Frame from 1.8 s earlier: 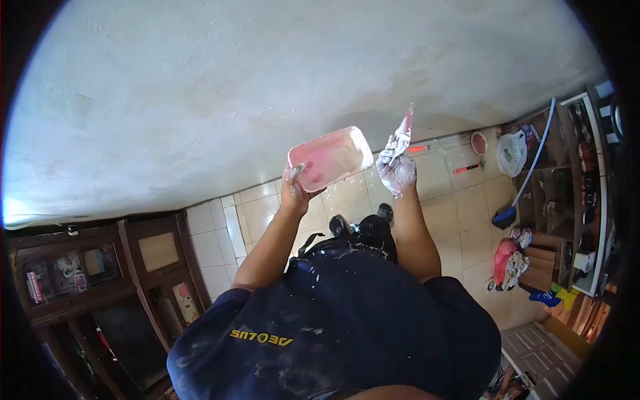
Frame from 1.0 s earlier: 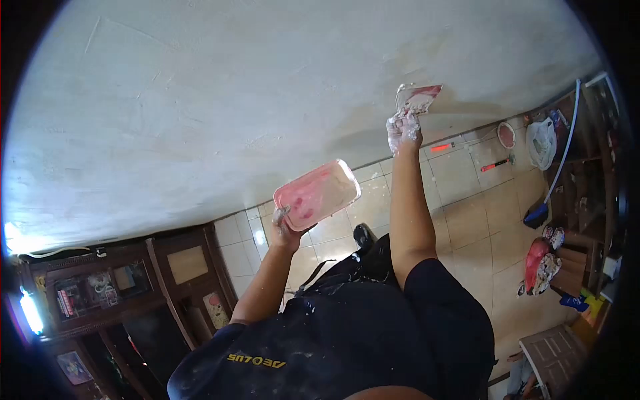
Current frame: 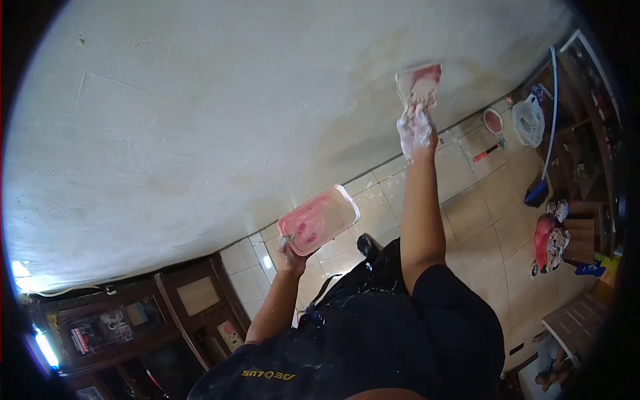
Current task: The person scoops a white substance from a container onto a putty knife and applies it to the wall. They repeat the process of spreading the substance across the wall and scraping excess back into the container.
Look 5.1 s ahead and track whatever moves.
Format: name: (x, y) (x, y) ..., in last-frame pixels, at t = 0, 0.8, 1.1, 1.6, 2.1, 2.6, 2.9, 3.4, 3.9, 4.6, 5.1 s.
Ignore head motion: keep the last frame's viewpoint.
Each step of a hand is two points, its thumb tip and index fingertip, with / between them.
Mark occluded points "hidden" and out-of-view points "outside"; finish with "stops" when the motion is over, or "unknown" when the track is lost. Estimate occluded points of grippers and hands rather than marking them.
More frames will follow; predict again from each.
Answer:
pink plastic container: (319, 220) (330, 220) (334, 217) (332, 217) (334, 218) (333, 221) (333, 221) (333, 220) (331, 222) (320, 232) (328, 239)
red putty knife: (419, 86) (405, 124) (401, 61) (402, 78) (401, 140) (394, 125) (404, 60) (393, 143) (390, 137) (398, 123) (373, 67)
left hand: (291, 234)/(297, 219) (299, 235)/(307, 219) (305, 231)/(312, 216) (305, 231)/(310, 216) (306, 231)/(314, 217) (307, 231)/(312, 218) (306, 232)/(312, 218) (302, 229)/(313, 219) (302, 235)/(310, 220) (291, 253)/(302, 234) (309, 269)/(310, 246)
right hand: (418, 109)/(416, 105) (411, 136)/(409, 132) (413, 85)/(406, 78) (411, 103)/(406, 96) (404, 151)/(404, 145) (396, 136)/(397, 134) (420, 86)/(419, 74) (402, 156)/(401, 150) (396, 144)/(397, 141) (407, 132)/(408, 125) (385, 88)/(387, 76)

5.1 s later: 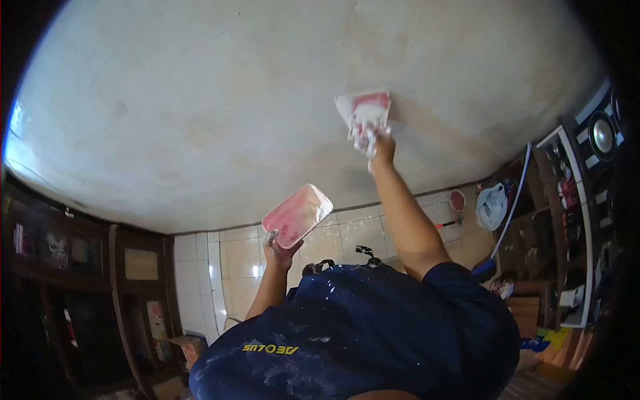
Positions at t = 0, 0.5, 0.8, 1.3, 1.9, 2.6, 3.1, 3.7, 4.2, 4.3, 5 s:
pink plastic container: (297, 216) (306, 220) (307, 223) (261, 227) (210, 273) (183, 259) (149, 227) (139, 228) (132, 235) stops
red putty knife: (365, 112) (354, 188) (338, 226) (324, 211) (200, 269) (184, 256) (145, 223) (134, 223) (140, 239) (138, 241) (142, 245)
left hand: (277, 231)/(281, 220) (288, 237)/(288, 229) (289, 242)/(290, 232) (251, 250)/(249, 240) (195, 283)/(195, 274) (170, 265)/(170, 258) (139, 231)/(142, 225) (130, 230)/(133, 223) (126, 232)/(128, 227) (126, 233)/(128, 228) (128, 235)/(131, 232)
right hand: (367, 125)/(371, 121) (368, 191)/(364, 193) (350, 226)/(343, 222) (341, 213)/(334, 217) (210, 272)/(210, 266) (190, 255)/(194, 253) (148, 220)/(150, 217) (135, 219)/(138, 216) (139, 232)/(142, 230) (137, 236)/(140, 234) (142, 238)/(143, 237)

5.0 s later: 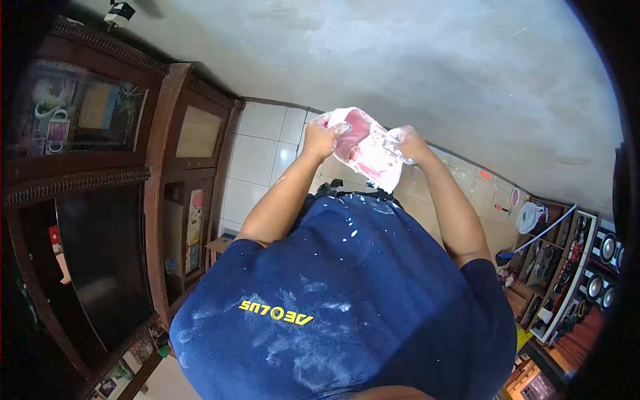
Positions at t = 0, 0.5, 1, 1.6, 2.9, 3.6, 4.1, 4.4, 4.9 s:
pink plastic container: (358, 139) (351, 127) (345, 128) (359, 137) (377, 142) (373, 145) stops
red putty knife: (378, 157) (373, 149) (392, 140) (421, 133) (448, 105) (434, 113) (432, 119) (450, 108) (448, 112)
left hand: (347, 127)/(345, 119) (340, 121)/(335, 114) (320, 123)/(317, 116) (336, 132)/(334, 124) (367, 132)/(359, 125) (363, 136)/(358, 128) stops
right hand: (389, 147)/(387, 144) (383, 138)/(379, 140) (411, 150)/(402, 140) (426, 150)/(416, 140) (449, 113)/(449, 109) (436, 121)/(435, 121) (435, 126)/(435, 126) (453, 118)/(451, 114) (450, 121)/(448, 117)

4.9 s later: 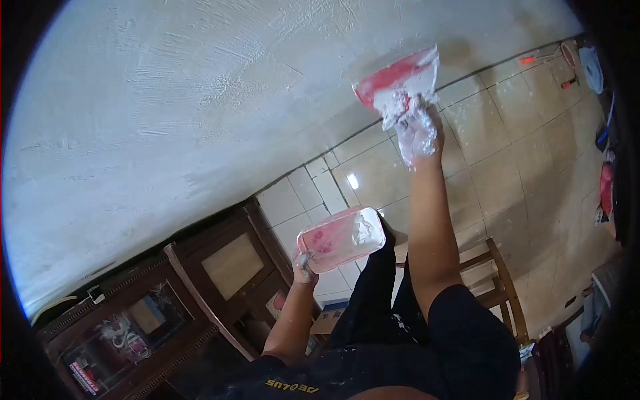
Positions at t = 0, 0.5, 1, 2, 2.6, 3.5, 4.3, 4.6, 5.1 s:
pink plastic container: (341, 240) (340, 240) (337, 246) (334, 248) (331, 247) (324, 248) (325, 242) stops
red putty knife: (399, 86) (389, 97) (389, 105) (395, 116) (395, 142) (384, 101) (373, 128) (360, 90) (350, 95)
left hand: (311, 252)/(312, 230) (307, 254)/(310, 231) (307, 257)/(310, 234) (298, 257)/(306, 236) (297, 258)/(304, 237) (291, 260)/(299, 239) (294, 253)/(301, 236) stops
right hand: (417, 102)/(411, 92) (408, 113)/(404, 100) (403, 121)/(399, 114) (409, 127)/(409, 122) (407, 151)/(408, 144) (407, 121)/(402, 108) (384, 137)/(384, 132) (378, 108)/(375, 102) (363, 110)/(359, 103)

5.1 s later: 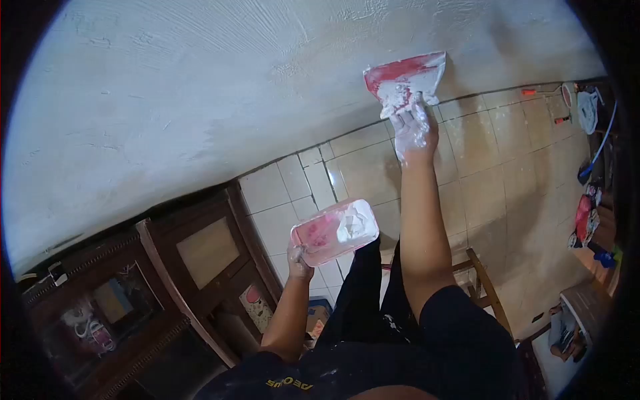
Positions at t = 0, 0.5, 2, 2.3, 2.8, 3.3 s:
pink plastic container: (335, 232) (325, 235) (370, 360) (380, 374) (340, 370) (404, 342)
red putty knife: (406, 82) (458, 93) outside (434, 394) outside outside
left hand: (303, 243)/(306, 225) (287, 247)/(294, 229) (293, 373)/(292, 331) (309, 384)/(301, 356) (274, 375)/(270, 343) (335, 381)/(328, 346)
right hand: (419, 99)/(411, 92) (470, 118)/(461, 104) unknown

